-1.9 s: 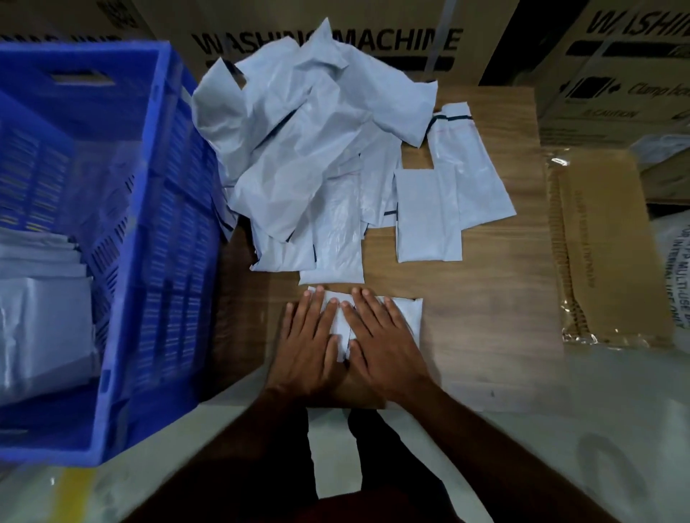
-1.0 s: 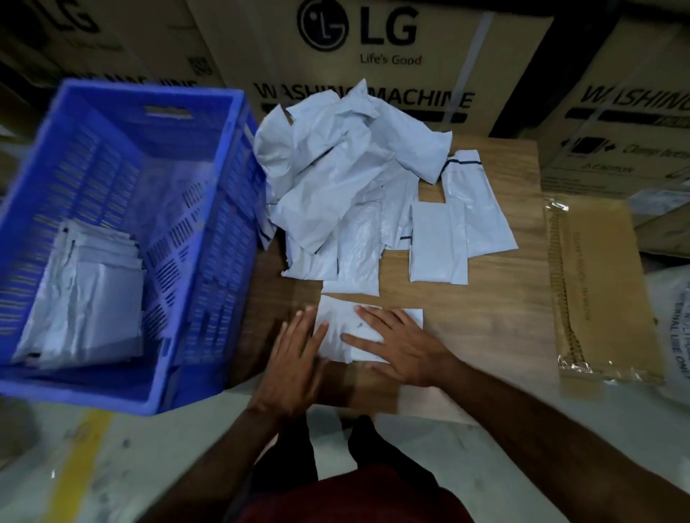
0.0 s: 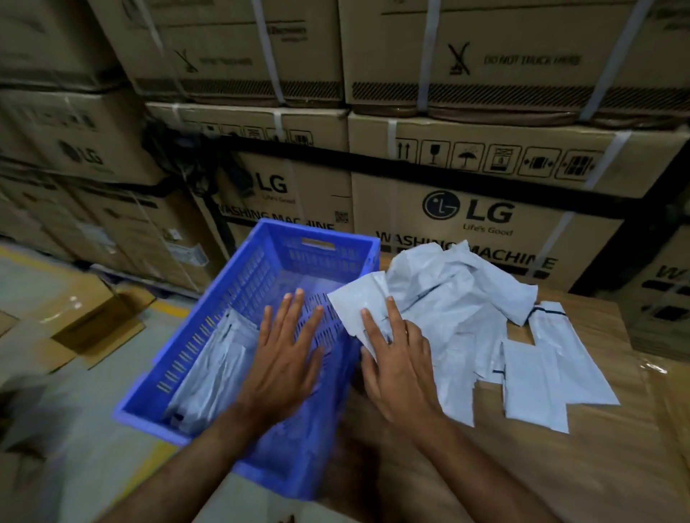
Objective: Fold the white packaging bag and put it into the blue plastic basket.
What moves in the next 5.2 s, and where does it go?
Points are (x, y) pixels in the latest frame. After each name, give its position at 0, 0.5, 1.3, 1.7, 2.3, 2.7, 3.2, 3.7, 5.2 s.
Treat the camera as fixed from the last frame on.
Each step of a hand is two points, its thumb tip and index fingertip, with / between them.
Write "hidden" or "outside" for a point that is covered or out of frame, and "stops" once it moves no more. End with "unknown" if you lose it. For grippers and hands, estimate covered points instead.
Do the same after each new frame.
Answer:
white packaging bag: (372, 318) (267, 335) (251, 373) (257, 382) stops
small white packaging bag: (534, 385) (534, 385) (534, 385) (534, 385) (534, 385) (532, 372) (525, 386) (459, 467) (456, 470)
left hand: (319, 346)/(318, 308) (211, 330)/(217, 300) (211, 328)/(223, 305) (229, 334)/(244, 306) (373, 354)/(394, 320) (479, 388)/(488, 361) (480, 393)/(484, 368) (435, 471)/(442, 447) (448, 476)/(447, 437)
right hand: (366, 353)/(365, 310) (244, 350)/(267, 328) (221, 357)/(255, 356) (244, 348)/(277, 327) (436, 380)/(468, 357) (511, 391)/(530, 366) (516, 409)/(521, 368) (474, 515)/(456, 470) (468, 481)/(470, 440)

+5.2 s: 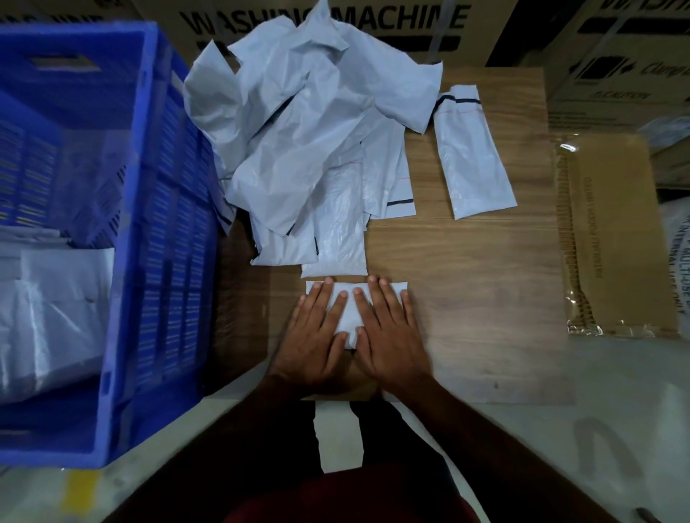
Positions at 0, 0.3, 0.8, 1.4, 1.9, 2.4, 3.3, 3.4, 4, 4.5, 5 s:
small white packaging bag: (356, 315) (355, 316) (354, 331) (350, 331) (365, 334) (347, 326) (282, 201) (229, 178) (43, 257) (72, 297) (62, 306)
left hand: (340, 333)/(338, 293) (338, 348)/(339, 300) (332, 319)/(327, 288) (328, 331)/(327, 294) (354, 332)/(354, 296) (313, 338)/(304, 297) (209, 252)/(181, 182) (151, 246)/(114, 170) outside outside outside
right hand: (362, 329)/(362, 289) (365, 349)/(369, 300) (383, 338)/(372, 289) (349, 332)/(348, 292) (377, 327)/(383, 291) (357, 353)/(334, 317) (282, 247)/(260, 175) (236, 241)/(214, 162) outside/(24, 243) (7, 319)/(73, 276) outside/(63, 289)

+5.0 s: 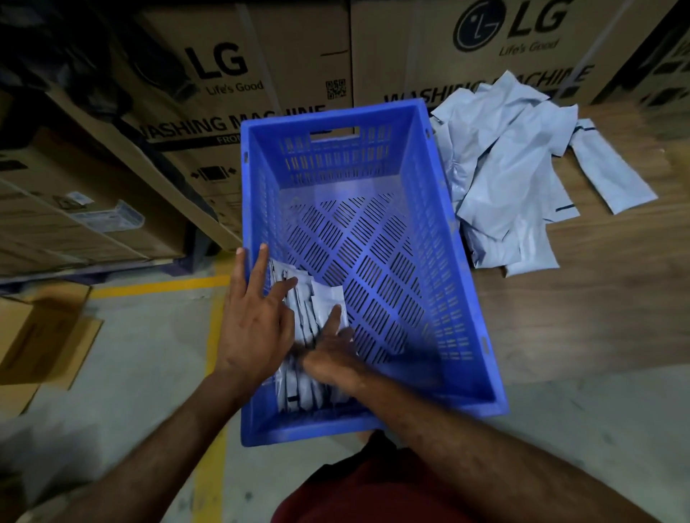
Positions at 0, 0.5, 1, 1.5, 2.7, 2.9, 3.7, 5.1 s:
small white packaging bag: (332, 321) (337, 325) (357, 335) stops
long white black-striped bag: (610, 167) (610, 167) (610, 167) (610, 167) (600, 272) (588, 302) (565, 309) (564, 313)
left hand: (282, 301)/(285, 279) (293, 307)/(299, 273) (424, 264)/(435, 219) (600, 218)/(597, 180) (557, 263)/(546, 239) (553, 312)/(541, 285) (548, 307)/(531, 280) (549, 311)/(528, 281)
right hand: (286, 344)/(339, 305) (301, 336)/(343, 290) (480, 257)/(499, 207) (623, 207)/(630, 175) (612, 301)/(586, 272) (603, 330)/(572, 297) (566, 310)/(554, 277) (568, 314)/(558, 281)

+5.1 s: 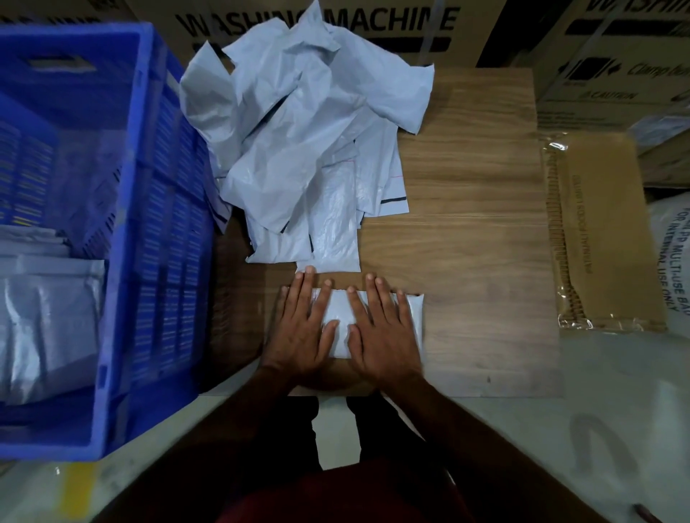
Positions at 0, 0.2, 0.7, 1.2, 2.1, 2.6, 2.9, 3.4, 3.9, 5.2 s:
long white black-striped bag: (354, 324) (353, 325) (357, 307) (340, 323) (353, 319) (352, 320) (343, 312) (359, 263) (212, 178) (55, 303)
left hand: (332, 320)/(324, 282) (340, 344)/(330, 294) (318, 337)/(339, 288) (304, 303)/(293, 273) (357, 324)/(353, 287) (337, 328)/(330, 290) (306, 330)/(297, 288) (294, 290)/(282, 236) (122, 262)/(92, 193) outside
right hand: (355, 326)/(357, 287) (356, 329)/(360, 289) (386, 323)/(375, 279) (391, 312)/(379, 273) (382, 318)/(387, 278) (369, 353)/(358, 302) (345, 331)/(318, 306) (365, 292)/(336, 255) (236, 228)/(201, 176) outside/(65, 270)

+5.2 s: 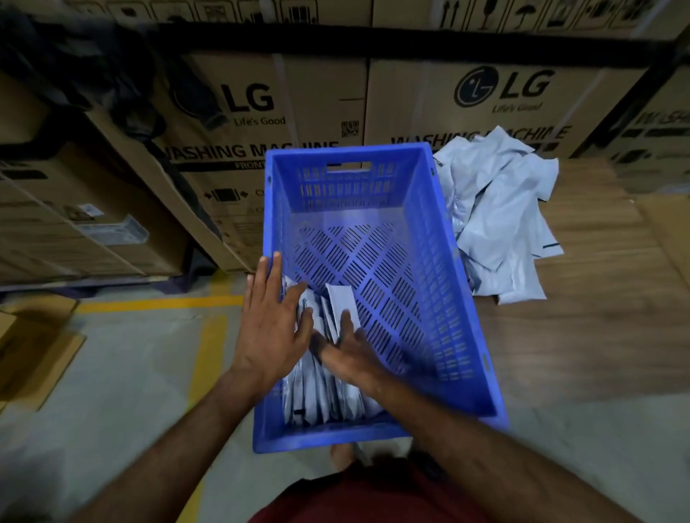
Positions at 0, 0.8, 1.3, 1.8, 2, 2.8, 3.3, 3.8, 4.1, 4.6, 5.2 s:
crumpled white packaging bag: (501, 213) (501, 213) (501, 213) (501, 213) (502, 207) (546, 303) (560, 343) (551, 346) stops
left hand: (306, 306)/(299, 280) (307, 308)/(304, 284) (404, 279)/(403, 243) (513, 245)/(514, 202) (512, 239)/(505, 199) (550, 287)/(543, 257) (551, 342)/(531, 316) (543, 343)/(525, 316) (543, 343)/(523, 316) (573, 345)/(559, 316) (543, 347)/(520, 316)
right hand: (308, 329)/(348, 309) (297, 354)/(346, 313) (449, 280)/(477, 237) (509, 235)/(526, 213) (477, 216)/(500, 198) (593, 331)/(564, 308) (575, 344)/(561, 314) (558, 348)/(548, 316) (558, 345)/(547, 316) (589, 338)/(585, 310) (558, 345)/(550, 314)

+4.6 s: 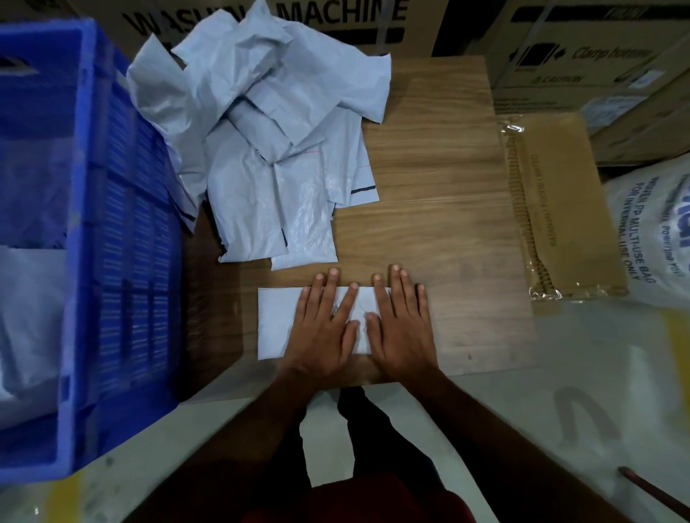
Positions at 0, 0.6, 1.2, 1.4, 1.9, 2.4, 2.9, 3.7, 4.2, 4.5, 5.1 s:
crumpled white packaging bag: (336, 322) (330, 320) (335, 306) (330, 304) (338, 299) (338, 300) (341, 297) (317, 232) (134, 138) outside (39, 321)
left hand: (352, 320)/(349, 283) (313, 324)/(298, 284) (308, 329)/(315, 282) (300, 317)/(302, 261) (303, 309)/(301, 277) (321, 310)/(319, 274) (313, 311)/(308, 272) (247, 263)/(235, 208) (8, 202)/outside outside outside
right hand: (373, 312)/(383, 275) (334, 320)/(336, 282) (355, 321)/(351, 278) (376, 319)/(356, 271) (327, 318)/(321, 277) (346, 301)/(345, 262) (344, 332)/(329, 281) (341, 253)/(317, 216) (150, 182)/(102, 106) outside outside/(23, 290)

